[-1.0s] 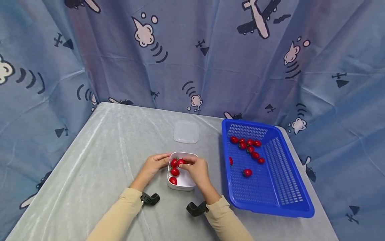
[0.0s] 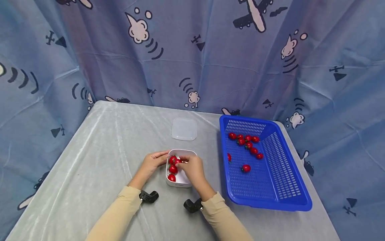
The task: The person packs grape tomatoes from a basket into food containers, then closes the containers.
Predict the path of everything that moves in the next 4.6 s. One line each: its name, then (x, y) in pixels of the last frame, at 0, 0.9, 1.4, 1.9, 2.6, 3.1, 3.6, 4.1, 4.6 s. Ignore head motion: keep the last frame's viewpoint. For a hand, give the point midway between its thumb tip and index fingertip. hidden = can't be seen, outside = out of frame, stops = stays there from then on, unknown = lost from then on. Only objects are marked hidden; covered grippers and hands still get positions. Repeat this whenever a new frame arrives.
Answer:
right hand: (184, 161) (218, 139) (250, 135) (266, 137) (271, 148) (267, 151) (263, 153) (259, 157) (265, 147)

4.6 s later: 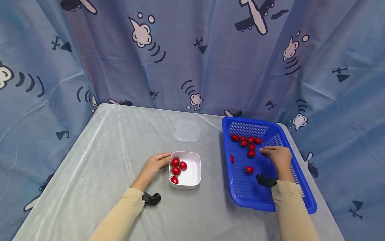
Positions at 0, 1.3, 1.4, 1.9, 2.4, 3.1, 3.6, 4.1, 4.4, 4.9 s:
small red grape tomato: hidden (193, 151) (190, 154) (186, 164) (182, 175) (189, 177) stops
right hand: (268, 148) (198, 149) (195, 153) (185, 163) (184, 166) (234, 142) (243, 145) (241, 148) (241, 151) (238, 155)

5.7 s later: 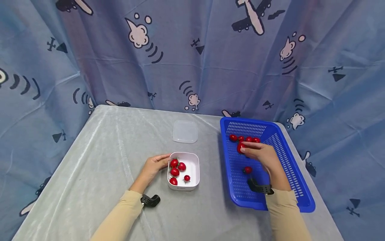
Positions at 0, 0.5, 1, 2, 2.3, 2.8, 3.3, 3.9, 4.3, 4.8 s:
red grape tomato: (241, 148) (218, 153) (203, 161) (184, 170) (182, 172) (182, 176) stops
right hand: (248, 145) (227, 150) (210, 158) (189, 168) (188, 171) (204, 162) (239, 159) (254, 159) (255, 161) (253, 164)

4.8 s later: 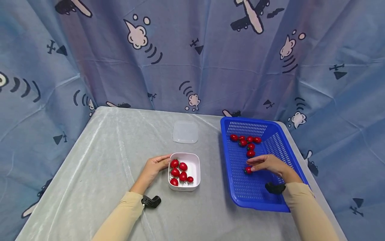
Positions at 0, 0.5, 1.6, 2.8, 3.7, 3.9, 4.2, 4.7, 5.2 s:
red grape tomato: (248, 170) (248, 173) (246, 147) (190, 152) (184, 158) (184, 159) (184, 160) (189, 162) (189, 162)
right hand: (254, 164) (254, 168) (253, 143) (198, 150) (191, 157) (190, 158) (190, 158) (214, 138) (249, 129)

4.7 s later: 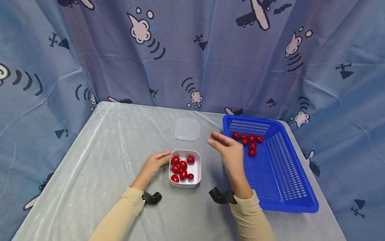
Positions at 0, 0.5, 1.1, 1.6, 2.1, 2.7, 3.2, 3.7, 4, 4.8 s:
red grape tomato: (252, 153) (252, 153) (252, 153) (252, 153) (251, 153) (253, 148) (250, 137) (222, 137) (209, 140) (181, 162)
right hand: (217, 136) (252, 128) (266, 135) (265, 144) (260, 148) (262, 145) (258, 132) (232, 132) (218, 135) (187, 160)

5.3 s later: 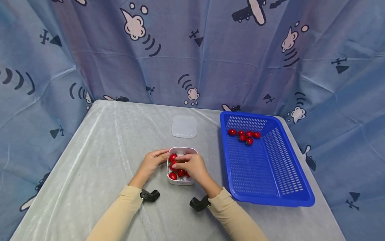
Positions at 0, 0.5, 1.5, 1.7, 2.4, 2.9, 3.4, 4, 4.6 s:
red grape tomato: (232, 133) (232, 133) (232, 133) (232, 133) (231, 133) (231, 126) (229, 123) (214, 127) (198, 133)
right hand: (180, 163) (187, 155) (241, 124) (241, 126) (238, 132) (238, 125) (236, 120) (223, 124) (206, 131)

